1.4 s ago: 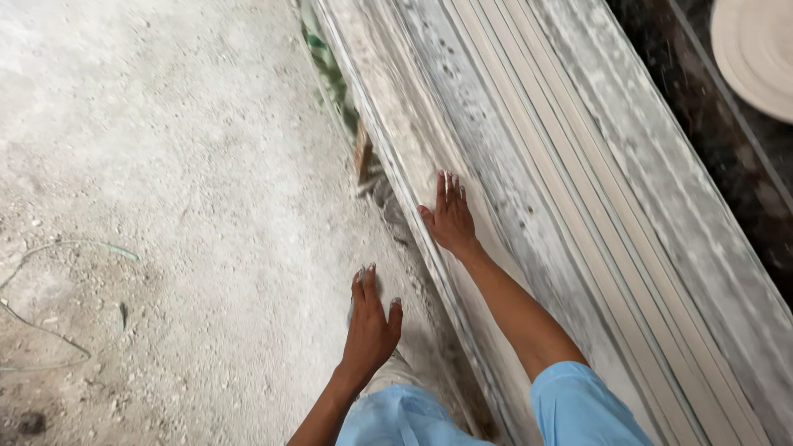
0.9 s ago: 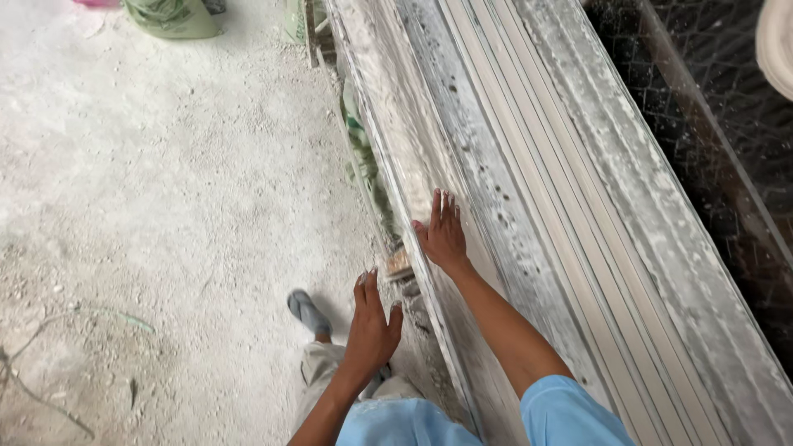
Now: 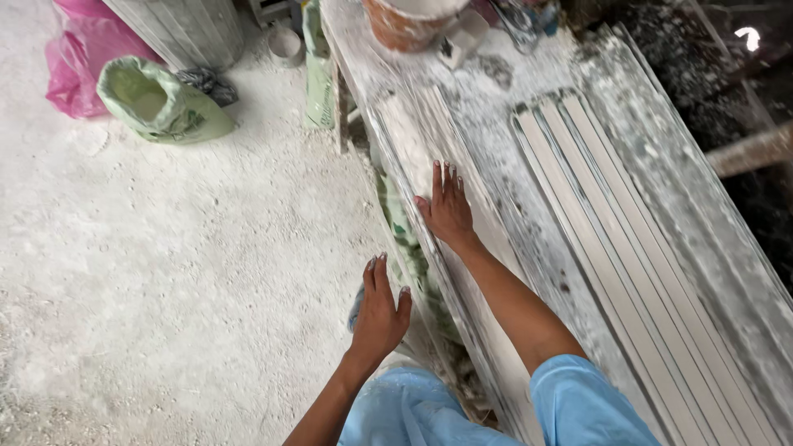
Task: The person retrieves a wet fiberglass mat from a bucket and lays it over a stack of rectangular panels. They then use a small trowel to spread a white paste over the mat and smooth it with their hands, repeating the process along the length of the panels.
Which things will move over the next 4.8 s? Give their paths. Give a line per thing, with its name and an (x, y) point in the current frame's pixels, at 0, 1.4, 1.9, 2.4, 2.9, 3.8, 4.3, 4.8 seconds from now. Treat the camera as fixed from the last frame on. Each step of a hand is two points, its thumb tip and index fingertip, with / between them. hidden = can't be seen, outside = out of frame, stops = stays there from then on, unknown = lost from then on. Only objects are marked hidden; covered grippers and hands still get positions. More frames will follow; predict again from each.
left hand: (406, 289)/(382, 256) (386, 171)/(381, 134) (390, 172)/(390, 137) (385, 173)/(383, 138) (375, 181)/(367, 147) (464, 375)/(443, 333) outside outside
right hand: (410, 194)/(437, 153) (411, 162)/(425, 132) (411, 172)/(425, 143) (406, 161)/(420, 135) (413, 149)/(426, 124) (511, 362)/(521, 324) outside outside

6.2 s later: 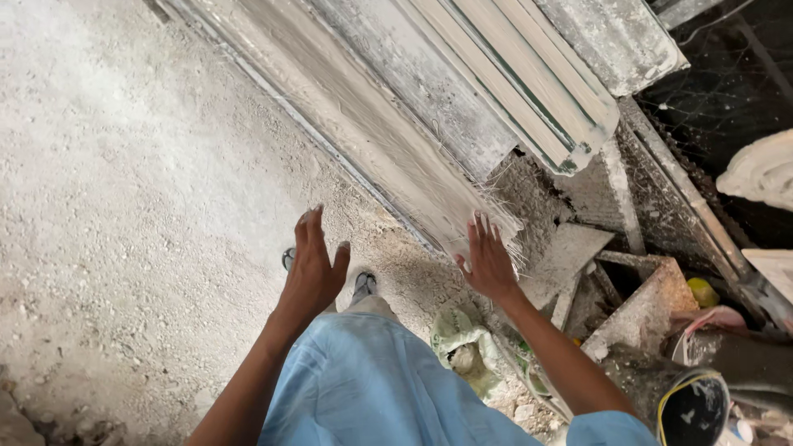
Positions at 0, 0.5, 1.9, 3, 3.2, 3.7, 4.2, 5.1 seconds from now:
left hand: (345, 245)/(317, 206) (293, 227)/(254, 192) outside outside outside outside outside outside
right hand: (456, 252)/(469, 218) (364, 167)/(367, 128) outside outside outside outside outside outside

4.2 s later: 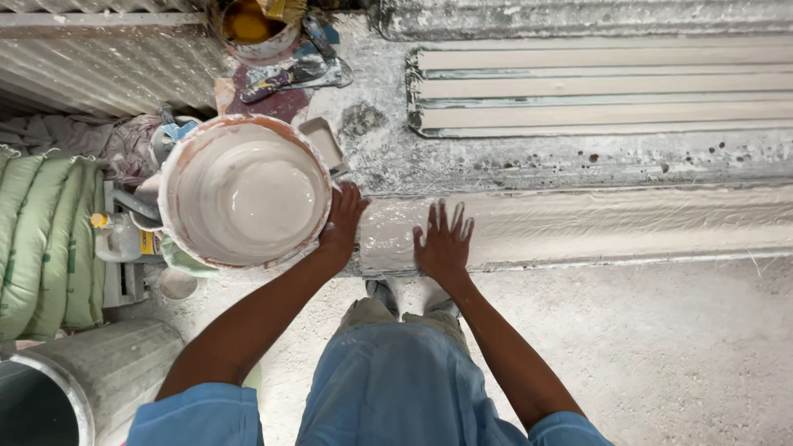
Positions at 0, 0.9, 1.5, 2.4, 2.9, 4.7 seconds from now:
left hand: (345, 222)/(366, 195) (479, 212)/(490, 199) (468, 214)/(485, 198) (663, 204)/(677, 193) (792, 202)/outside outside
right hand: (412, 229)/(429, 203) (478, 227)/(506, 205) (509, 218)/(531, 202) (658, 238)/(678, 222) (785, 240)/outside outside

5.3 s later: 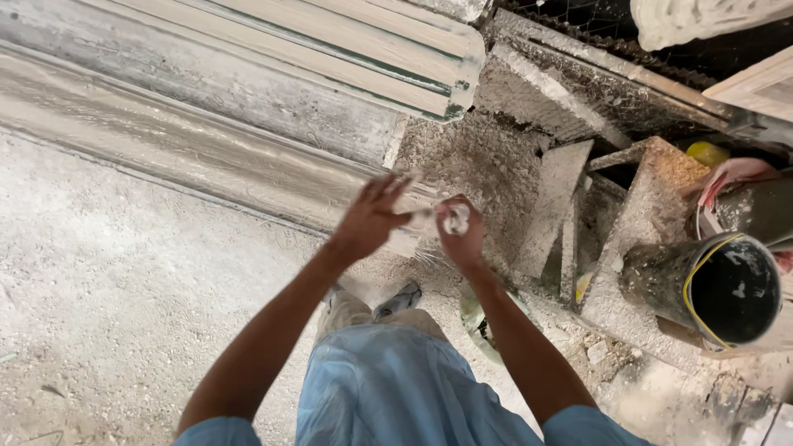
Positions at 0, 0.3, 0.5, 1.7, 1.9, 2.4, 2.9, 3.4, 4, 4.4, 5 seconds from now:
left hand: (392, 216)/(418, 219) (416, 255)/(413, 226) (428, 245)/(438, 211) (416, 245)/(408, 227) (393, 247)/(385, 233) (372, 262)/(373, 247) (364, 252)/(359, 244) stops
right hand: (431, 207)/(432, 202) (441, 191)/(451, 186) (442, 205)/(442, 207) (422, 224)/(439, 211) (414, 242)/(423, 213) (403, 240)/(393, 204) (392, 245)/(378, 206) (398, 253)/(378, 226) (381, 242)/(361, 208) (386, 251)/(366, 222) (374, 233)/(369, 190)

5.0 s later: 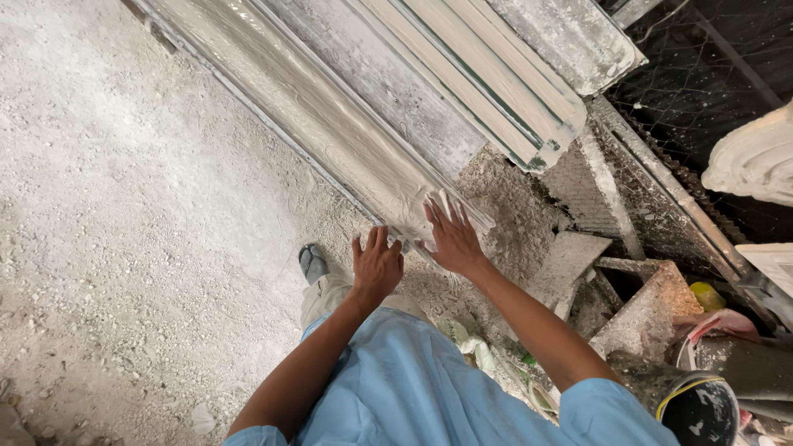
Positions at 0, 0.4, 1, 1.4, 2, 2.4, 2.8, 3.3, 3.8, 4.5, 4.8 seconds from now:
left hand: (399, 257)/(397, 246) (396, 256)/(396, 245) (387, 250)/(387, 236) (387, 249)/(386, 233) (379, 244)/(379, 226) (343, 203)/(336, 189) (293, 153)/(285, 132) (202, 74)/(185, 39) outside outside outside
right hand: (415, 241)/(427, 199) (393, 214)/(392, 179) (445, 286)/(436, 252) (445, 291)/(441, 257) (412, 248)/(417, 213) (338, 173)/(330, 137) (277, 117)/(262, 80) (177, 23)/outside outside outside outside

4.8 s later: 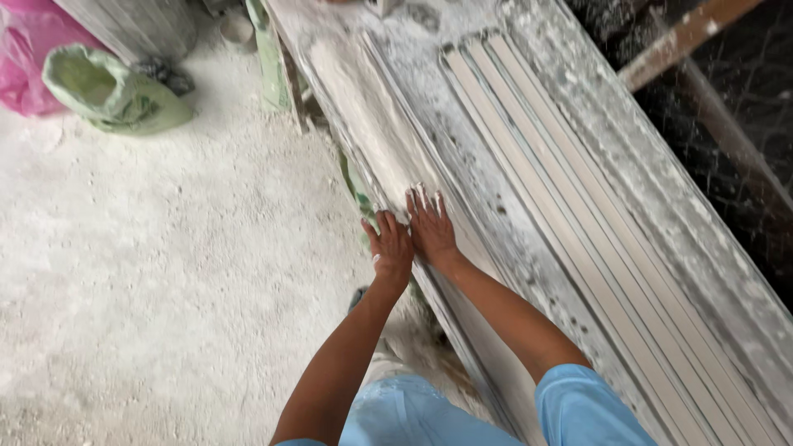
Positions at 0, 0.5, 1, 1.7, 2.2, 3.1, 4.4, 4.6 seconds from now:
left hand: (398, 246)/(392, 222) (347, 160)/(343, 137) (341, 71)/(340, 73) (347, 90)/(348, 83) (420, 204)/(422, 199) outside outside outside
right hand: (401, 220)/(404, 181) (347, 129)/(351, 88) (336, 79)/(360, 54) (386, 146)/(414, 135) (444, 241)/(472, 232) outside outside outside

